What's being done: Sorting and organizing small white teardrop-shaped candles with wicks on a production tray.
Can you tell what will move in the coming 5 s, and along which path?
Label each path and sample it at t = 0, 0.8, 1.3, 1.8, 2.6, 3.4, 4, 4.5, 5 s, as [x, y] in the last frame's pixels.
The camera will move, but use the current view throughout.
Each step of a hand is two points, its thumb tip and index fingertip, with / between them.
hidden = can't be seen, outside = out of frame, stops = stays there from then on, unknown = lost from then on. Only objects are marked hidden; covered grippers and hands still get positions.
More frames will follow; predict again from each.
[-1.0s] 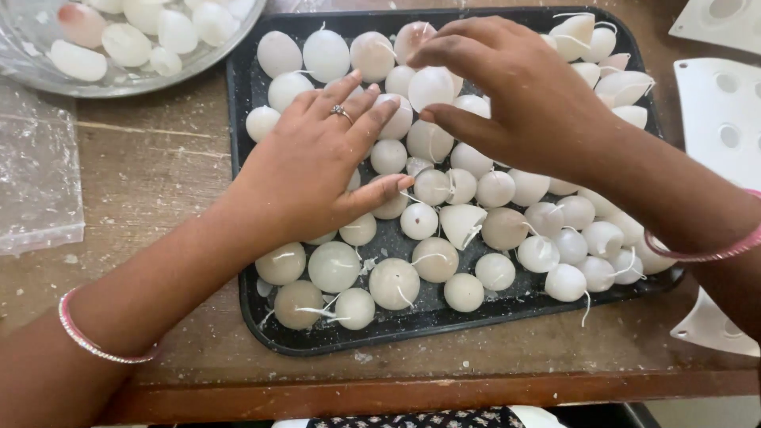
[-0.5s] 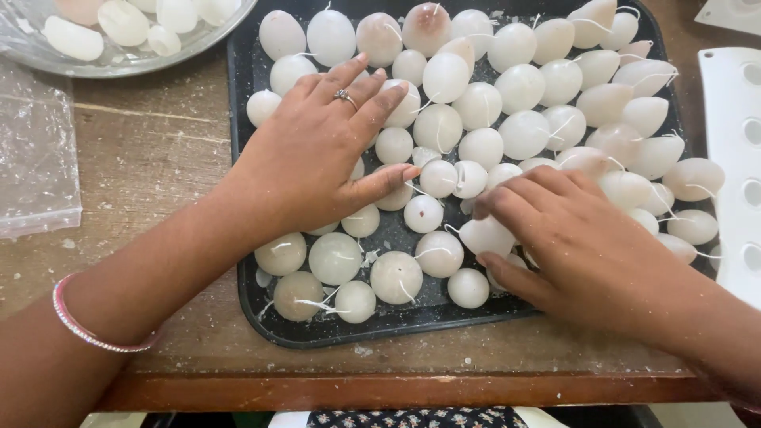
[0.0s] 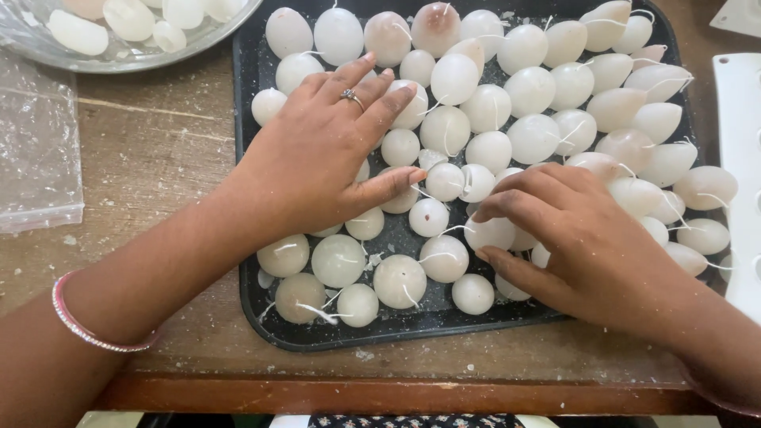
white teardrop candle: [489, 232] [474, 224] stops
small white teardrop candle: [476, 182] [476, 182] [471, 180] [582, 108] [602, 104] [582, 108] stops
left hand: [414, 175]/[402, 86] [414, 175]/[400, 88] [413, 174]/[399, 86] [414, 175]/[402, 87] [430, 179]/[422, 108] [413, 182]/[431, 155] [432, 169]/[431, 135] [435, 183]/[423, 158] [360, 136]/[338, 120]
right hand: [489, 260]/[482, 214] [503, 252]/[486, 215] [478, 196]/[471, 159] [568, 134]/[607, 93] [593, 124]/[598, 91] [576, 138]/[593, 96] [626, 118]/[642, 91] [596, 206]/[587, 190] [559, 294]/[548, 261]

